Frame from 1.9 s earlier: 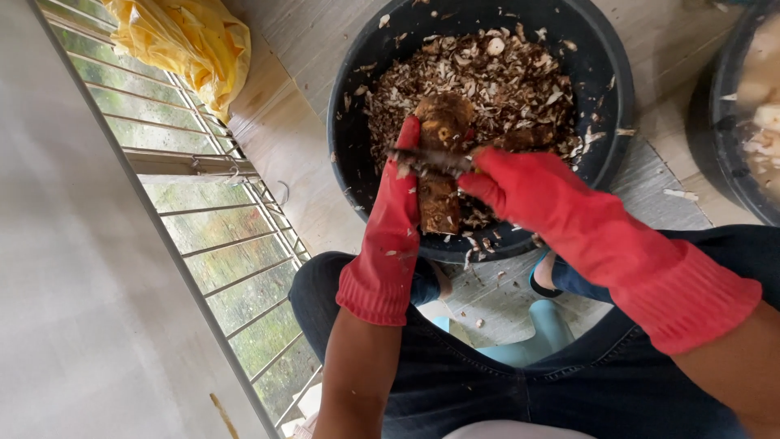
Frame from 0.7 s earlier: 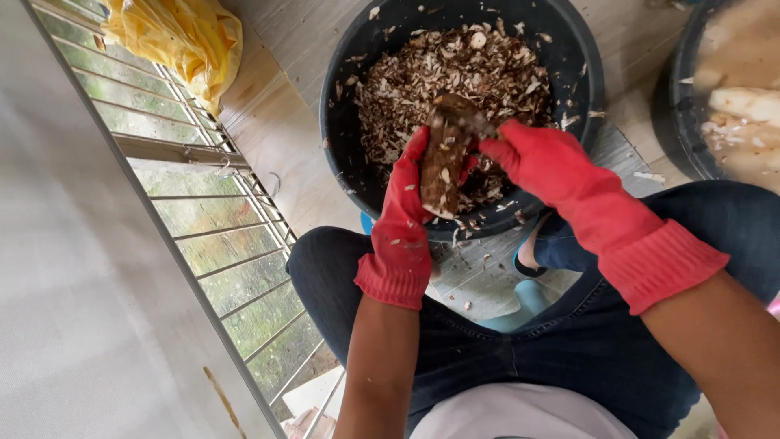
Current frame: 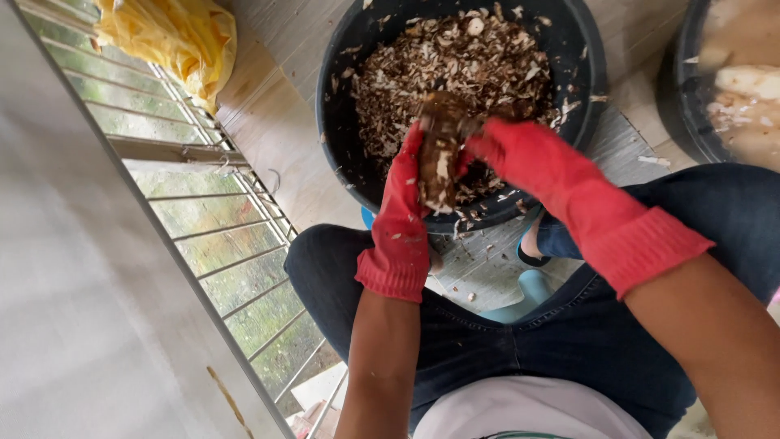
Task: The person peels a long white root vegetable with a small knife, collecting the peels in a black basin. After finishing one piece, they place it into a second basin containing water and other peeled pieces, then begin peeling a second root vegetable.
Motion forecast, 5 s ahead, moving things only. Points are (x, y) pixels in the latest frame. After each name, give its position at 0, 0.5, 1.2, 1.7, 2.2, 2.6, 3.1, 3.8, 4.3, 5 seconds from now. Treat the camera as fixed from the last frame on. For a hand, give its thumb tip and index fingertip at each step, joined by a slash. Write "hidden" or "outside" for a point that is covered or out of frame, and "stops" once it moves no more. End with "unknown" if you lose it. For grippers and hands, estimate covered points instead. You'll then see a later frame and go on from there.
small peeling knife: (453, 119) (443, 127) (477, 80) (461, 86) (442, 120) (478, 80) (457, 95) (447, 118) (435, 136) (476, 72)
left hand: (422, 127)/(435, 117) (425, 127)/(441, 130) (405, 122)/(458, 126) (412, 124)/(464, 130) (408, 126)/(440, 124) (415, 125)/(444, 124) (433, 126)/(440, 109) (461, 144)/(431, 98) (465, 162)/(425, 95) (471, 165)/(437, 96)
right hand: (465, 152)/(492, 161) (461, 148)/(494, 156) (480, 124)/(499, 141) (479, 120)/(487, 134) (468, 135)/(484, 144) (487, 108)/(510, 122) (476, 118)/(496, 139) (472, 135)/(488, 147) (463, 145)/(481, 152) (486, 106)/(494, 122)

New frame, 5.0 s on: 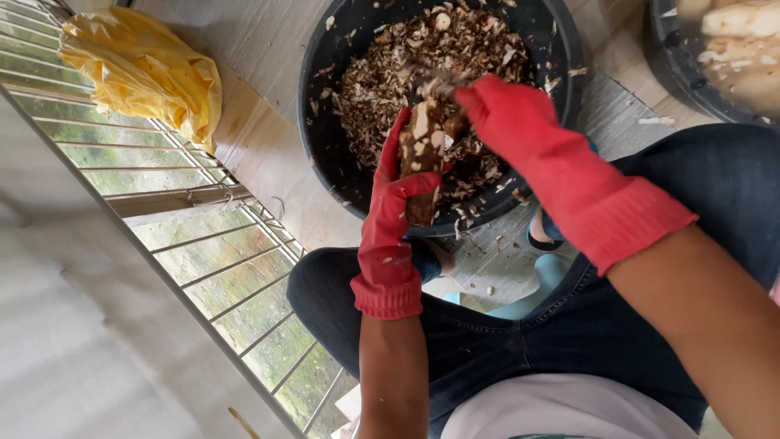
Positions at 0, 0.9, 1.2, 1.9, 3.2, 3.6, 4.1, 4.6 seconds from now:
brown and white root vegetable: (422, 159) (410, 152) (400, 152) (404, 154) (415, 154) (420, 158) (421, 166) (413, 166)
small peeling knife: (436, 77) (429, 127) (444, 98) (455, 79) (430, 110) (435, 105) (427, 129) (429, 106)
left hand: (445, 172)/(402, 109) (417, 157)/(390, 121) (403, 154)/(382, 117) (405, 163)/(392, 126) (419, 155)/(396, 128) (451, 173)/(420, 129) (424, 171)/(424, 144) (377, 143)/(420, 128)
right hand: (452, 109)/(466, 121) (444, 144)/(469, 142) (450, 124)/(477, 133) (462, 105)/(488, 111) (440, 131)/(468, 144) (453, 124)/(481, 141) (447, 140)/(475, 136) (442, 129)/(475, 140)

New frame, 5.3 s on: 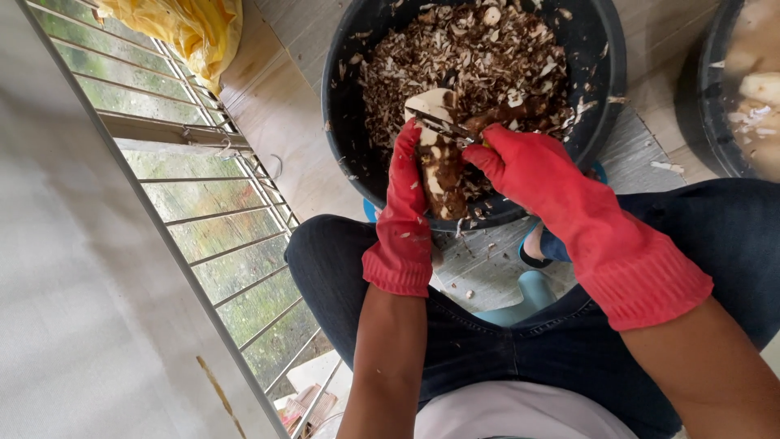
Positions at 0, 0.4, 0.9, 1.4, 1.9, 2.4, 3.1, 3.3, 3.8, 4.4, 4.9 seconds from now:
small peeling knife: (447, 128) (461, 113) (468, 98) (457, 115) (478, 96) (446, 127) (447, 129) (489, 88) (429, 163) (430, 147) (461, 104)
left hand: (426, 106)/(450, 116) (421, 120)/(459, 134) (395, 120)/(438, 121) (420, 126)/(455, 127) (422, 122)/(455, 117) (413, 121)/(417, 109) (384, 121)/(437, 113) (399, 117)/(456, 124) (409, 126)/(438, 121) (422, 124)/(444, 129) (425, 117)/(450, 135)
right hand: (467, 148)/(495, 153) (474, 131)/(504, 136) (486, 122)/(495, 117) (469, 135)/(498, 152) (489, 113)/(514, 128) (457, 152)/(483, 162) (464, 141)/(492, 149) (489, 112)/(514, 127) (454, 162)/(477, 179) (451, 155)/(478, 176) (466, 134)/(494, 149)

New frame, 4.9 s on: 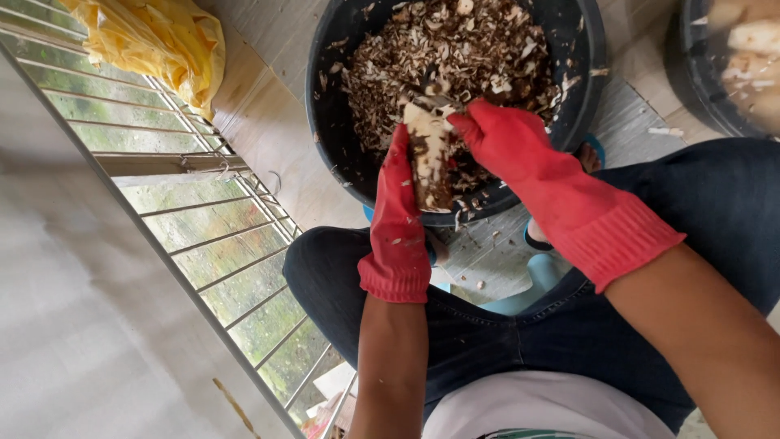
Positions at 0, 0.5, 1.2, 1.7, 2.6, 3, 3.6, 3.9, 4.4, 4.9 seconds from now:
brown and white root vegetable: (429, 152) (422, 148) (411, 150) (430, 160) (420, 159) (420, 159) (404, 152) stops
small peeling knife: (436, 105) (428, 121) (455, 80) (450, 86) (411, 152) (426, 123) (419, 144) (418, 150) (428, 142) (421, 148)
left hand: (402, 122)/(432, 135) (401, 133)/(418, 124) (394, 95)/(410, 98) (405, 126)/(444, 120) (413, 121)/(447, 119) (393, 121)/(448, 114) (395, 121)/(411, 108) (361, 128)/(420, 123) (374, 125)/(425, 114) (380, 130)/(390, 125)
right hand: (445, 134)/(475, 145) (444, 147)/(464, 168) (443, 137)/(464, 156) (466, 111)/(477, 122) (434, 163)/(464, 167) (443, 143)/(473, 149) (439, 169)/(467, 179) (438, 169)/(474, 175) (445, 163)/(485, 167) (442, 171)/(479, 172)

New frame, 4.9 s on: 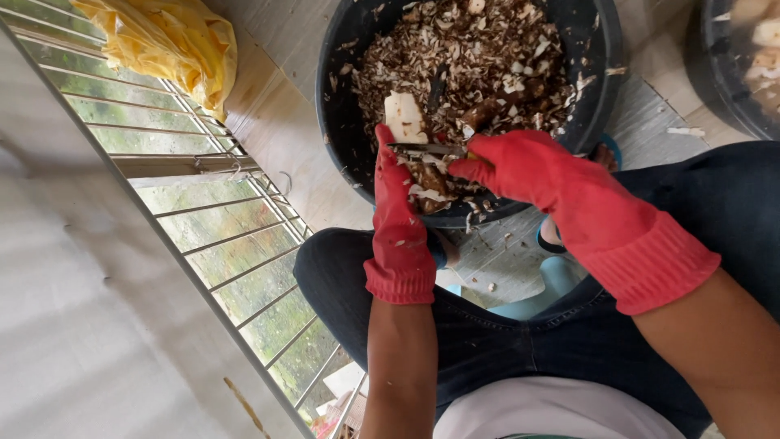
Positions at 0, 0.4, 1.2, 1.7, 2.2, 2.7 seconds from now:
brown and white root vegetable: (417, 154) (429, 151) (404, 151) (430, 161) (436, 158) (450, 162)
small peeling knife: (431, 149) (462, 97) (423, 174) (440, 117) (445, 117) (468, 91)
left hand: (390, 130)/(401, 124) (399, 134)/(406, 115) (375, 137)/(414, 111) (391, 127)/(438, 114) (405, 123)/(445, 111) (424, 129)/(450, 112)
right hand: (453, 172)/(491, 173) (471, 122)/(502, 138) (452, 183)/(488, 185) (456, 146)/(488, 161) (460, 133)/(491, 150) (476, 110)/(496, 127)

